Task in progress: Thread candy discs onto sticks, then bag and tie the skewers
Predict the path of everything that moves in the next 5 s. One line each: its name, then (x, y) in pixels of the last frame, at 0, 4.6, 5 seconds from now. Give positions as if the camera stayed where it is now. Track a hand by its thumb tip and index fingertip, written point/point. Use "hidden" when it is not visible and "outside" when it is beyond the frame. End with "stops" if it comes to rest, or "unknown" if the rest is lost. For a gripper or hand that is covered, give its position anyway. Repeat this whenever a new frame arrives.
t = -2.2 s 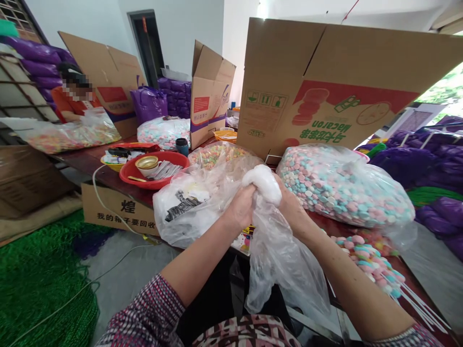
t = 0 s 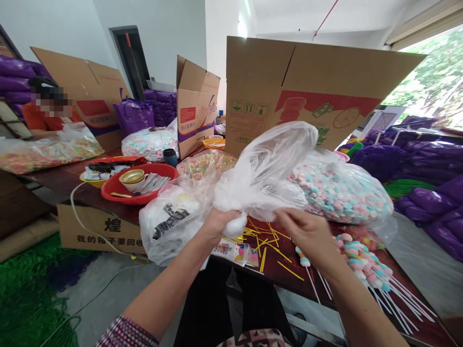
large empty translucent plastic bag: (257, 178) (262, 235) (283, 270)
left hand: (244, 213)/(240, 203) (259, 234)/(253, 232) (274, 256)/(276, 255)
right hand: (273, 210)/(270, 210) (271, 284)/(276, 302) (265, 244)/(282, 252)

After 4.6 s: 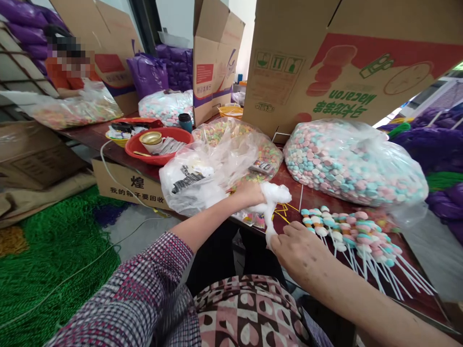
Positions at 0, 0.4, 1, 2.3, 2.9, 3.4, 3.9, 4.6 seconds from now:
large empty translucent plastic bag: (272, 200) (288, 230) (279, 211) (262, 199) (268, 220) (257, 224) (244, 266) (247, 217)
left hand: (268, 201)/(262, 199) (281, 219)/(283, 219) (264, 196)/(265, 179) (268, 203)/(259, 185) (272, 221)/(276, 204) (257, 220)/(258, 201) (250, 268)/(258, 246) (238, 228)/(230, 203)
right hand: (275, 239)/(278, 252) (276, 206)/(291, 214) (287, 197)/(285, 205) (269, 199)/(265, 206) (263, 233)/(280, 255) (251, 243)/(256, 240) (223, 287)/(247, 314) (246, 258)/(240, 239)

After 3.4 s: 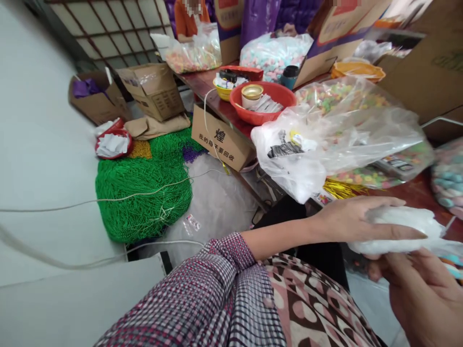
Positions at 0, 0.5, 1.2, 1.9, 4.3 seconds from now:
large empty translucent plastic bag: (398, 229) (364, 263) (380, 215) (421, 257) outside
left hand: (411, 226)/(405, 202) (379, 272)/(390, 255) (358, 220)/(355, 187) (397, 214)/(411, 205) (389, 215)/(406, 206)
right hand: (378, 245)/(379, 244) (328, 266)/(351, 305) (372, 257)/(351, 231) (384, 272)/(391, 257) outside

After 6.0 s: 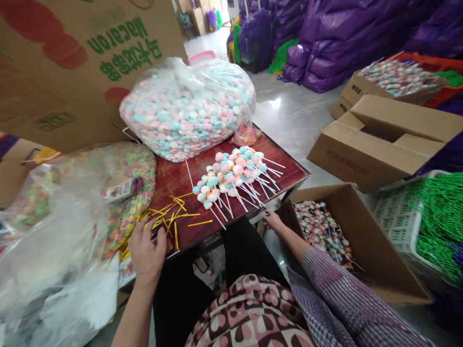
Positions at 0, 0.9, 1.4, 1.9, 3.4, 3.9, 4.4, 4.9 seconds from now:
small dark gray cloth: hidden outside outside outside (37, 320) outside (112, 271) (128, 253)
left hand: (162, 228)/(157, 218) (147, 239)/(151, 227) (117, 246)/(157, 228) (158, 232)/(161, 208) (48, 320)/(39, 327) outside (90, 263)/(113, 225) (119, 251)/(134, 232)
right hand: (260, 209)/(260, 208) (260, 248)/(258, 242) unknown

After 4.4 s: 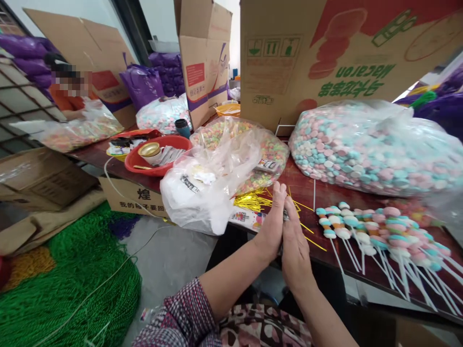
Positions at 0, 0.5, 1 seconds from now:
small dark gray cloth: (286, 211) (269, 204) (282, 215)
left hand: (283, 195)/(284, 181) (269, 198)/(274, 193) (292, 218)/(289, 208)

